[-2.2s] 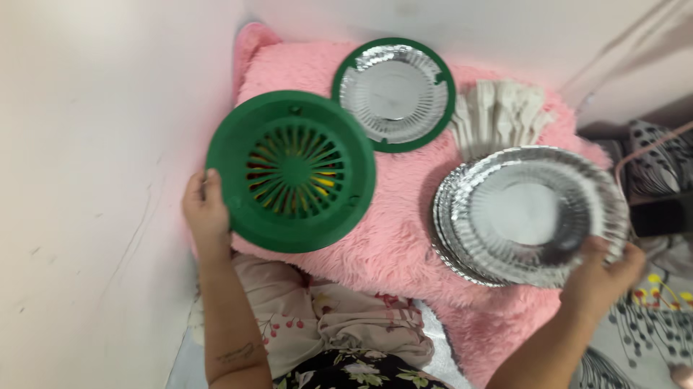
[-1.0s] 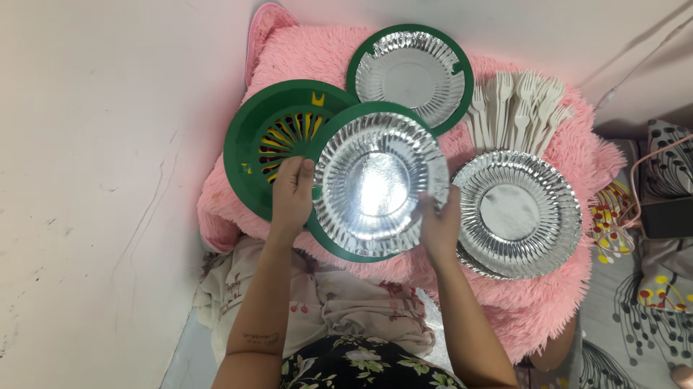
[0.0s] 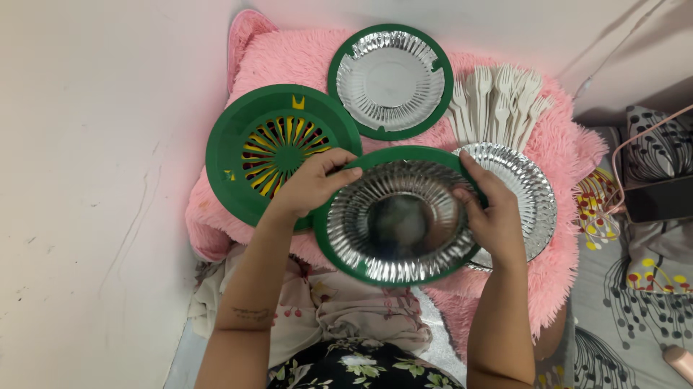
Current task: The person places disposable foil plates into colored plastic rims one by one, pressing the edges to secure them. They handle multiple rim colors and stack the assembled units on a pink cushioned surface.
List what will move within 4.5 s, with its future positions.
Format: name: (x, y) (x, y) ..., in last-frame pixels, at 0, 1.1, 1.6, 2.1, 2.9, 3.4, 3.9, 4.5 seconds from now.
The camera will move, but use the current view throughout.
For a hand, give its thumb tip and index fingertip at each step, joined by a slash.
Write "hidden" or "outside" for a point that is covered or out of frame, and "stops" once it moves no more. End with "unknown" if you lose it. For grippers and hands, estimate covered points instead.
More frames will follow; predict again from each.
green plastic plate rim: (398, 216) (430, 201) (420, 199) (405, 226) (428, 237) (452, 225) (462, 208) (465, 206)
silver foil plate: (400, 221) (435, 204) (422, 199) (404, 229) (430, 241) (451, 229) (462, 212) (465, 209)
left hand: (361, 173)/(364, 170) (361, 178)/(368, 168) (346, 179)/(347, 162) (389, 184)/(388, 151) (402, 195)/(397, 185) (390, 182)/(389, 185) (386, 184)/(391, 184) (383, 186)/(390, 183)
right hand: (455, 193)/(465, 155) (409, 205)/(368, 192) (428, 202)/(422, 185) (458, 206)/(460, 189) (449, 194)/(444, 167) (403, 201)/(432, 161) (406, 196)/(428, 167) (409, 199)/(398, 185)

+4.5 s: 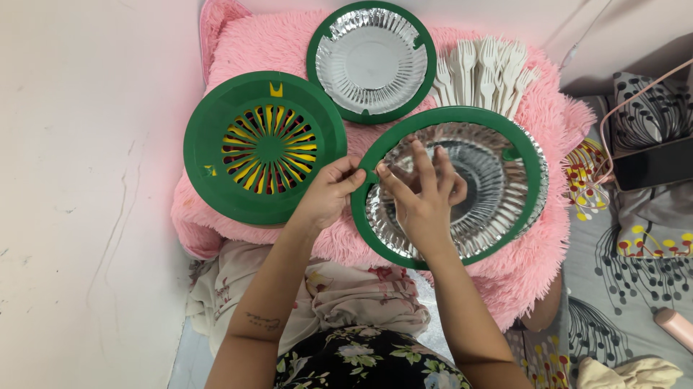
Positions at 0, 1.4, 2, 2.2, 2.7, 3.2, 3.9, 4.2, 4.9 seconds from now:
green plastic plate rim: (446, 188) (399, 170) (416, 69) (392, 47) (367, 58) (361, 61) stops
silver foil plate: (446, 191) (402, 168) (416, 66) (392, 44) (367, 55) (360, 59) stops
green plastic plate rim: (266, 148) (266, 148) (266, 148) (266, 148) (271, 149) (258, 147) (252, 172) (234, 170) (350, 154)
silver foil plate: (484, 180) (484, 180) (484, 180) (484, 180) (484, 180) (471, 175) (484, 197) (497, 197) (396, 188)
left hand: (365, 172)/(372, 168) (337, 160)/(335, 153) (286, 145)/(277, 117) (247, 157)/(229, 140) (220, 175)/(191, 163) (212, 176)/(205, 171) (193, 198)/(172, 207) (166, 192)/(167, 198) (284, 169)/(282, 158)
right hand: (391, 184)/(379, 170) (477, 172)/(498, 150) (495, 107)/(491, 107) (443, 83)/(452, 87) (389, 109)/(425, 84) (508, 193)/(545, 187) (519, 220)/(539, 224) (546, 216)/(559, 218) (490, 197)/(519, 177)

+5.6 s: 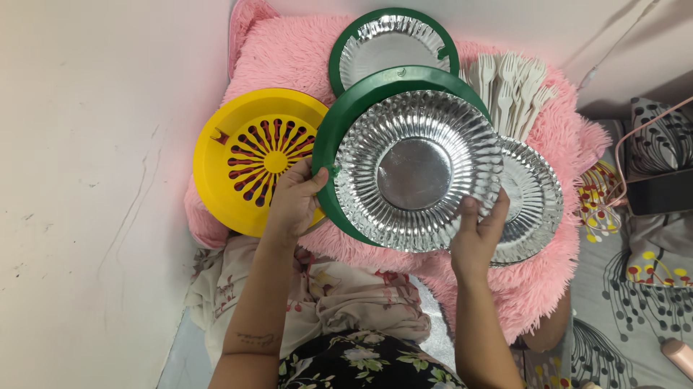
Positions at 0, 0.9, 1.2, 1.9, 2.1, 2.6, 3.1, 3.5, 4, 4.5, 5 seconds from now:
green plastic plate rim: (403, 158) (405, 172) (394, 219) (411, 217) (410, 218) (397, 211) (402, 229) (407, 232) (436, 221) stops
silver foil plate: (417, 172) (406, 177) (394, 224) (415, 219) (415, 220) (397, 213) (403, 232) (409, 235) (436, 223) stops
left hand: (323, 170)/(328, 161) (338, 197)/(319, 151) (388, 156)/(393, 143) (368, 160)/(374, 166) (368, 161)/(375, 168) (347, 162)/(351, 155) (369, 165)/(378, 144) (376, 182)/(384, 180) (367, 186)/(376, 177) (361, 186)/(374, 177) (361, 186)/(373, 176)
right hand: (469, 200)/(492, 182) (450, 186)/(495, 157) (445, 204)/(474, 164) (407, 202)/(379, 182) (403, 201)/(379, 181) (446, 193)/(441, 167) (449, 204)/(448, 189) (429, 184)/(458, 153) (382, 198)/(392, 171) (383, 202)/(383, 180) (390, 200)/(380, 180)

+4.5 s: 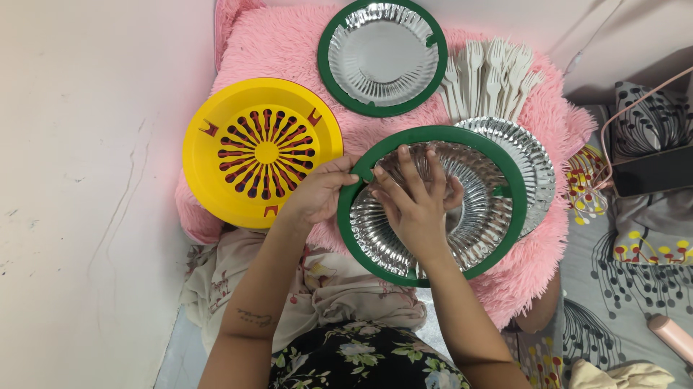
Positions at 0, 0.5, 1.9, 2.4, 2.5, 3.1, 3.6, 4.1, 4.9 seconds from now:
green plastic plate rim: (431, 205) (431, 206) (394, 42) (387, 48) stops
silver foil plate: (431, 209) (431, 210) (394, 42) (387, 49) stops
yellow plastic plate rim: (264, 152) (264, 152) (267, 152) (258, 157) (257, 153) (335, 146) (392, 153) (424, 166) (434, 165)
silver foil plate: (494, 177) (494, 177) (494, 177) (494, 177) (497, 190) (539, 158) (437, 171) (435, 180) (436, 179)
left hand: (353, 178)/(367, 167) (354, 177)/(366, 167) (216, 154)/(184, 141) (191, 163)/(171, 164) (186, 157)/(173, 156) (249, 142)/(260, 139) (318, 174)/(326, 134) (342, 165)/(356, 160) (352, 174)/(348, 176)
right hand: (376, 193)/(376, 170) (383, 190)/(372, 171) (418, 87)/(427, 87) (513, 145)/(547, 129) (540, 191)/(575, 184) (593, 200)/(620, 193) (494, 178)/(513, 163) (497, 177)/(510, 165) (496, 166)/(505, 170)

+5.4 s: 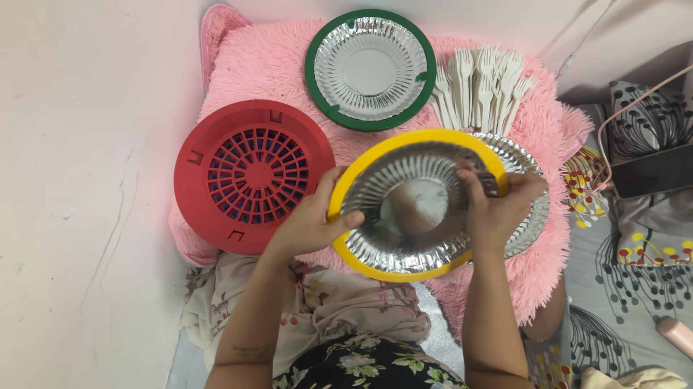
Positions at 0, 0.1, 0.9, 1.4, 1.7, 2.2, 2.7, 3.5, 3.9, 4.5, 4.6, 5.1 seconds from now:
yellow plastic plate rim: (417, 205) (409, 209) (407, 244) (413, 256) (410, 253) (404, 249) (409, 210) (401, 235) (410, 236) (427, 235) (423, 234) (431, 227)
silver foil plate: (418, 207) (410, 213) (405, 248) (411, 259) (410, 257) (404, 253) (408, 212) (402, 238) (411, 240) (427, 237) (423, 236) (432, 231)
left hand: (358, 211)/(346, 169) (359, 206)/(346, 165) (376, 186)/(387, 186) (374, 194)/(388, 186) (376, 196)/(388, 187) (374, 200)/(384, 194) (321, 192)/(320, 172) (362, 197)/(366, 183) (367, 186)/(376, 191) (365, 184)/(370, 182) stops
right hand: (464, 170)/(511, 177) (451, 177)/(500, 172) (402, 197)/(432, 179) (395, 210)/(427, 180) (393, 208)/(425, 186) (389, 209)/(423, 188) (479, 209)/(485, 187) (448, 213)/(457, 172) (453, 193)/(456, 164) (363, 219)/(380, 187) (364, 218)/(379, 188) (373, 212)/(379, 186)

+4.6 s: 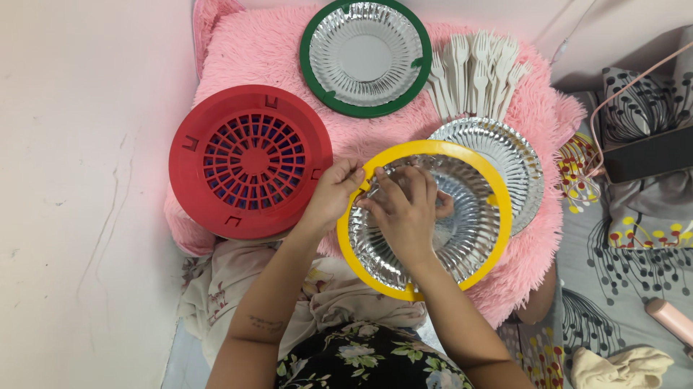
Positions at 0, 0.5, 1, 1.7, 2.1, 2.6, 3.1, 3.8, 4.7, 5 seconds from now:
yellow plastic plate rim: (423, 220) (431, 213) (410, 193) (380, 40) (365, 51) stops
silver foil plate: (423, 223) (432, 218) (409, 194) (380, 37) (364, 48) stops
red plastic plate rim: (252, 161) (252, 161) (252, 161) (252, 161) (253, 161) (238, 158) (300, 174) (347, 197) (355, 193) (364, 199)
silver foil plate: (483, 176) (483, 176) (483, 176) (483, 176) (483, 176) (474, 175) (498, 176) (390, 200) (353, 203) (361, 204)
left hand: (363, 171)/(371, 171) (360, 168)/(371, 167) (344, 164)/(337, 157) (225, 161)/(211, 148) (208, 185)/(171, 178) (163, 177)/(167, 181) (223, 170)/(203, 148) (283, 152)/(286, 152) (288, 156)/(293, 155) (291, 159)/(297, 158)
right hand: (363, 206)/(379, 175) (372, 200)/(378, 174) (459, 182)/(482, 155) (421, 80)/(441, 68) (387, 86)/(432, 71) (515, 195)/(543, 190) (553, 198)/(565, 202) (464, 190)/(470, 176) (417, 208)/(431, 202) (430, 197)/(452, 181)

